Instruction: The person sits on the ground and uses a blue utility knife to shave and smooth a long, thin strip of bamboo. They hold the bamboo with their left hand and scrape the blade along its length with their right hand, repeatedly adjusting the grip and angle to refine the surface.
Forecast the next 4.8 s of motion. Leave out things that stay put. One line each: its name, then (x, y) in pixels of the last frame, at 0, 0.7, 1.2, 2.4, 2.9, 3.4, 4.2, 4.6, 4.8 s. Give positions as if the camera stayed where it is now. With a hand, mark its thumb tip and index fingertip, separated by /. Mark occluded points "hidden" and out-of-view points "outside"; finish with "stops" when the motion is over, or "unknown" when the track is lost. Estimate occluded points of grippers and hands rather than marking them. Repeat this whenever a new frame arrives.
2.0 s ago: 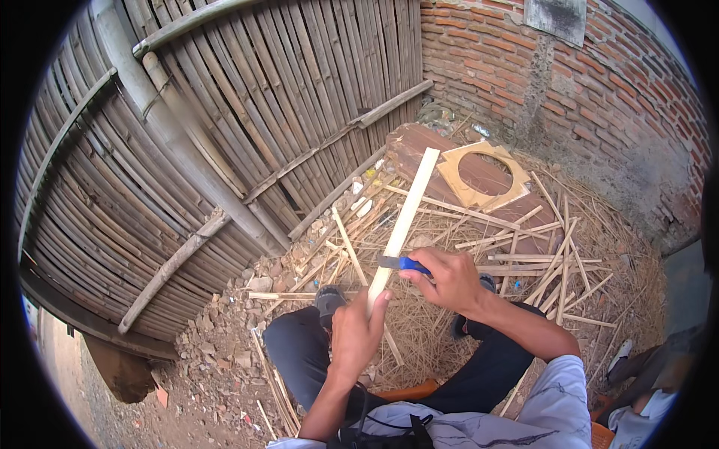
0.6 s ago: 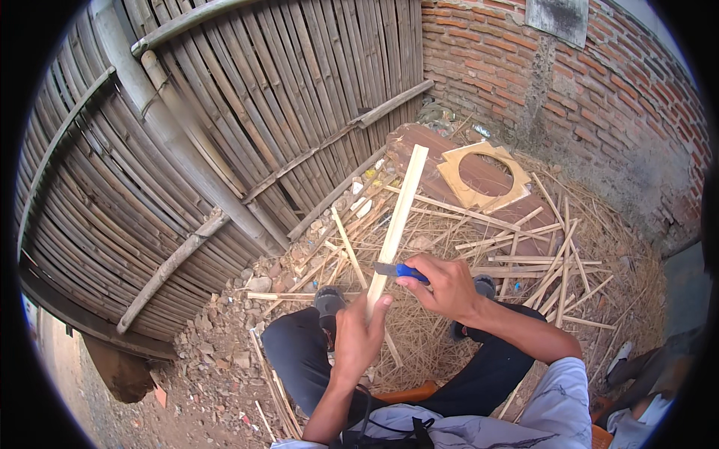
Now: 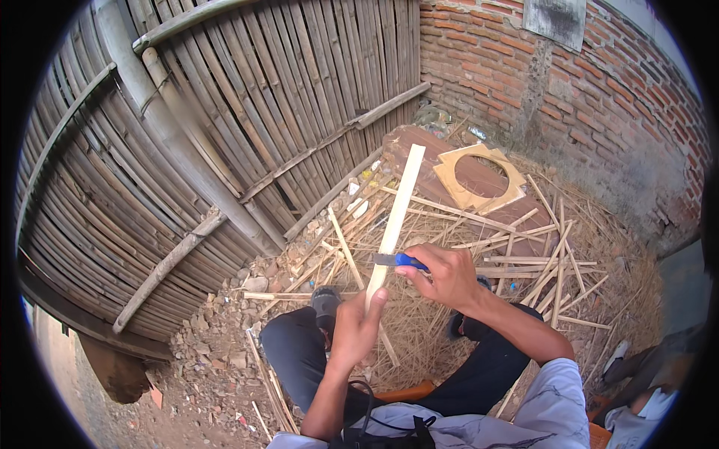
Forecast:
long pale bamboo strip: (390, 238) (395, 277) (405, 275) (390, 251) (389, 249) (390, 277) (387, 265) (394, 256) (395, 253)
blue utility knife: (404, 260) (448, 231) (448, 231) (398, 284) (399, 279) (459, 208) (449, 219) (407, 275) (401, 280)
left hand: (382, 291)/(378, 311) (385, 312)/(379, 322) (386, 294)/(404, 303) (386, 294)/(383, 299) (381, 291)/(382, 307) (380, 312)/(377, 334) (372, 300)/(376, 322) (374, 296)/(378, 321) (381, 295)/(385, 306)
right hand: (399, 270)/(409, 256) (426, 238)/(424, 221) (420, 244)/(418, 239) (396, 295)/(403, 279) (396, 290)/(404, 275) (448, 209)/(456, 204) (442, 225)/(443, 221) (400, 286)/(407, 271) (395, 292)/(403, 276)

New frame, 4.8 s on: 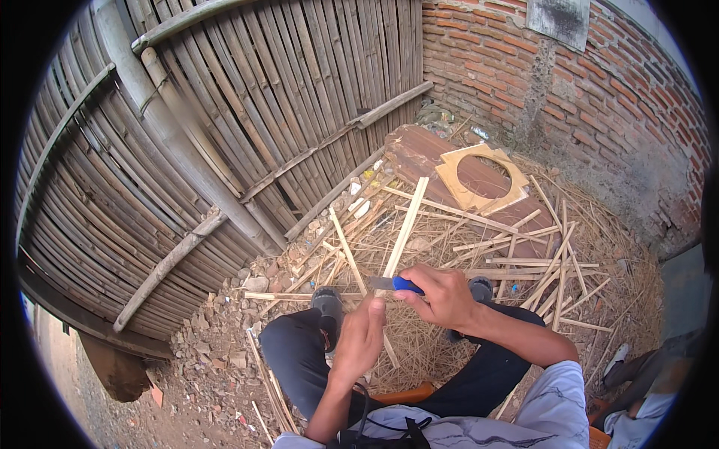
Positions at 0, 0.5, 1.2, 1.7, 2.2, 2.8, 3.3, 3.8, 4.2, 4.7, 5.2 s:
long pale bamboo strip: (395, 256) (393, 255) (391, 255) (387, 269) (373, 294) (388, 291) (370, 288) (360, 283) (378, 278) (404, 286) (393, 272)
blue utility knife: (401, 284) (402, 273) (411, 268) (412, 258) (491, 194) (453, 234) (453, 230) (454, 230) (471, 215) (470, 227) (450, 240)
left hand: (380, 299)/(385, 310) (380, 297)/(380, 309) (383, 302)/(376, 310) (381, 301)/(377, 313) (367, 325)/(363, 334) (387, 310)/(376, 317) (366, 312)/(357, 325) (357, 312)/(350, 325) (373, 308)/(365, 317) (395, 313)/(386, 314) (387, 304)/(389, 305)
right hand: (395, 296)/(403, 280) (397, 284)/(403, 270) (405, 277)/(412, 263) (408, 266)/(415, 254) (477, 190)/(482, 194) (448, 240)/(447, 224) (450, 234)/(442, 216) (453, 233)/(445, 208) (458, 217)/(455, 208) (437, 238)/(432, 231) (440, 247)/(440, 235)

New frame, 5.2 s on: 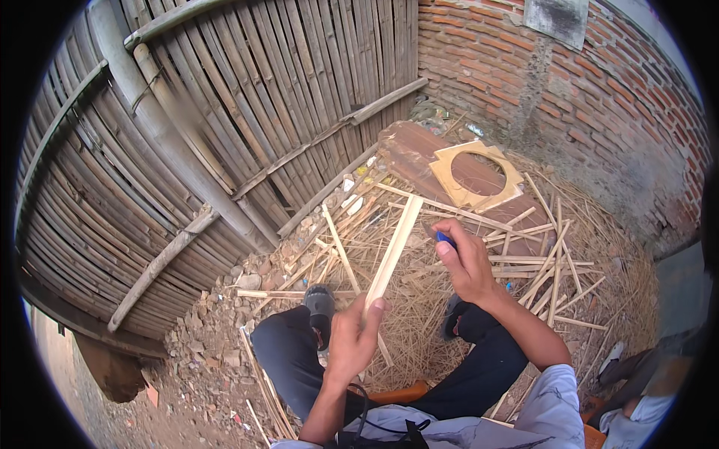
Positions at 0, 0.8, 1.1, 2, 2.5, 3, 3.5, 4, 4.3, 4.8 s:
long pale bamboo strip: (385, 271) (382, 264) (381, 261) (396, 296) (385, 274) (384, 277) (382, 284) (393, 258) (393, 286) (382, 277)
blue utility knife: (444, 238) (391, 297) (391, 292) (469, 203) (413, 259) (409, 263) (441, 234) (402, 271) (446, 219) (409, 264)
left hand: (380, 303)/(381, 304) (395, 304)/(379, 295) (392, 295)/(380, 294) (389, 322)/(386, 326) (381, 298)/(378, 300) (378, 303)/(383, 315) (367, 315)/(367, 340) (375, 300)/(377, 322) (374, 317)/(374, 337) (383, 303)/(375, 307)
right hand: (433, 245)/(433, 233) (387, 307)/(395, 289) (392, 304)/(395, 285) (459, 201)/(463, 200) (406, 269)/(414, 255) (402, 273)/(409, 260) (431, 240)/(436, 230) (396, 281)/(402, 269) (436, 223)/(442, 215) (404, 272)/(410, 260)

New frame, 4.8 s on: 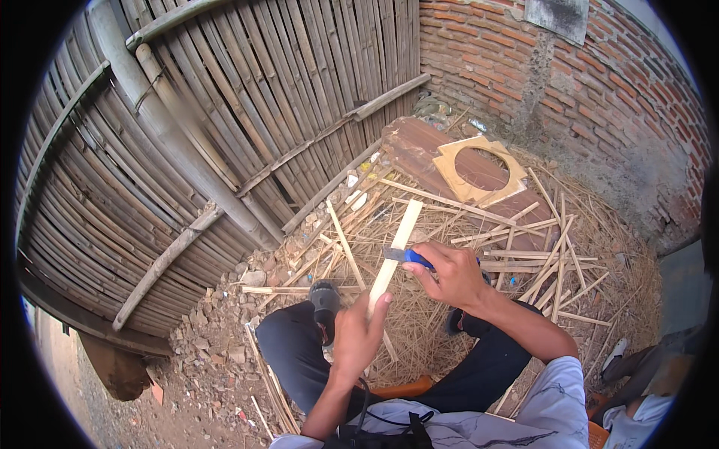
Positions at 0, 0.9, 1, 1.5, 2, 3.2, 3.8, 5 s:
long pale bamboo strip: (386, 271) (389, 258) (390, 256) (383, 281) (388, 258) (385, 271) (397, 287) (413, 278)
blue utility knife: (413, 257) (404, 271) (404, 271) (447, 214) (399, 272) (443, 226) (461, 224) (420, 301)
left hand: (387, 297)/(380, 301) (391, 298)/(380, 300) (390, 300)/(377, 303) (382, 312)/(372, 312) (383, 298)/(381, 300) (386, 301)/(375, 305) (369, 337)/(375, 345) (386, 330)/(379, 341)
right hand: (408, 265)/(414, 253) (400, 279)/(406, 265) (399, 280)/(405, 268) (437, 223)/(445, 215) (395, 283)/(402, 270) (422, 231)/(419, 225) (430, 228)/(423, 225) (412, 313)/(420, 296)

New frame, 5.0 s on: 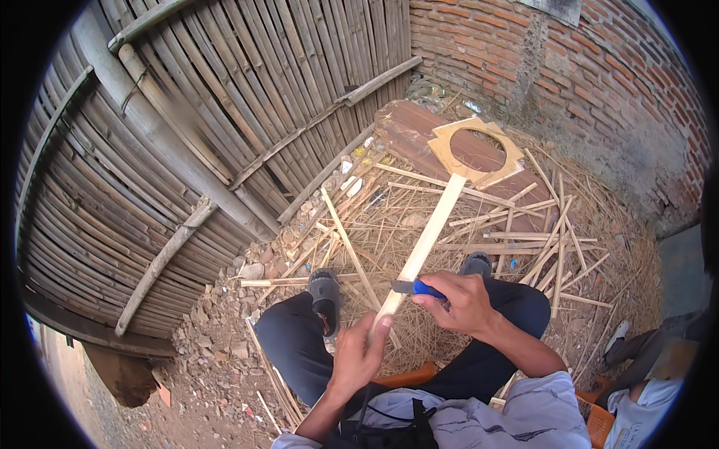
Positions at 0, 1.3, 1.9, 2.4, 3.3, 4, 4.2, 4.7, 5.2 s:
long pale bamboo strip: (413, 265) (411, 259) (407, 251) (413, 253) (412, 251) (392, 281) (370, 263) (395, 270) (398, 222)
blue utility knife: (421, 288) (421, 279) (431, 268) (417, 277) (417, 274) (502, 199) (497, 180) (454, 194) (448, 192)
left hand: (387, 319)/(381, 331) (386, 311)/(379, 321) (374, 315)/(369, 330) (381, 308)/(380, 328) (385, 301)/(387, 310) (360, 325)/(360, 341) (348, 311)/(347, 330) (384, 305)/(379, 308) (396, 230)/(402, 250)
right hand: (414, 301)/(421, 283) (412, 289)/(421, 275) (421, 278)/(430, 262) (416, 279)/(423, 266) (409, 284)/(416, 272) (492, 198)/(493, 199) (484, 186)/(480, 187) (424, 203)/(421, 196) (442, 200)/(435, 200)

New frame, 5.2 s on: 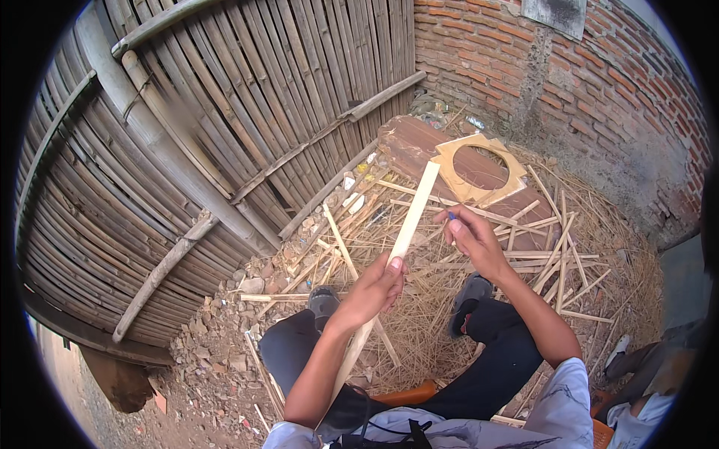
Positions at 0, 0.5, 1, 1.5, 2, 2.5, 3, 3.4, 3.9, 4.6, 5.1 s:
long pale bamboo strip: (401, 247) (401, 252) (396, 255) (401, 255) (400, 263) (398, 257) (400, 256) (407, 270) (397, 258) (391, 260) (404, 272)
blue utility knife: (452, 217) (414, 268) (406, 274) (412, 270) (485, 204) (407, 279) (409, 275) (488, 188) (409, 275) (403, 280) (465, 203)
left hand: (399, 255)/(405, 275) (411, 278)/(407, 267) (408, 280)/(395, 278) (408, 279)/(404, 278) (402, 288)/(399, 296) (403, 282)/(402, 286) (399, 278)/(394, 300) (399, 294)/(393, 313) (399, 289)/(392, 286) (395, 291)/(380, 290) (402, 302)/(388, 307)
right hand: (446, 225)/(438, 224) (410, 279)/(413, 265) (402, 285)/(406, 270) (411, 282)/(411, 268) (468, 205)/(474, 202) (406, 289)/(408, 275) (410, 278)/(414, 265) (474, 192)/(478, 192) (407, 285)/(411, 273) (401, 292)/(404, 278) (457, 203)/(462, 200)

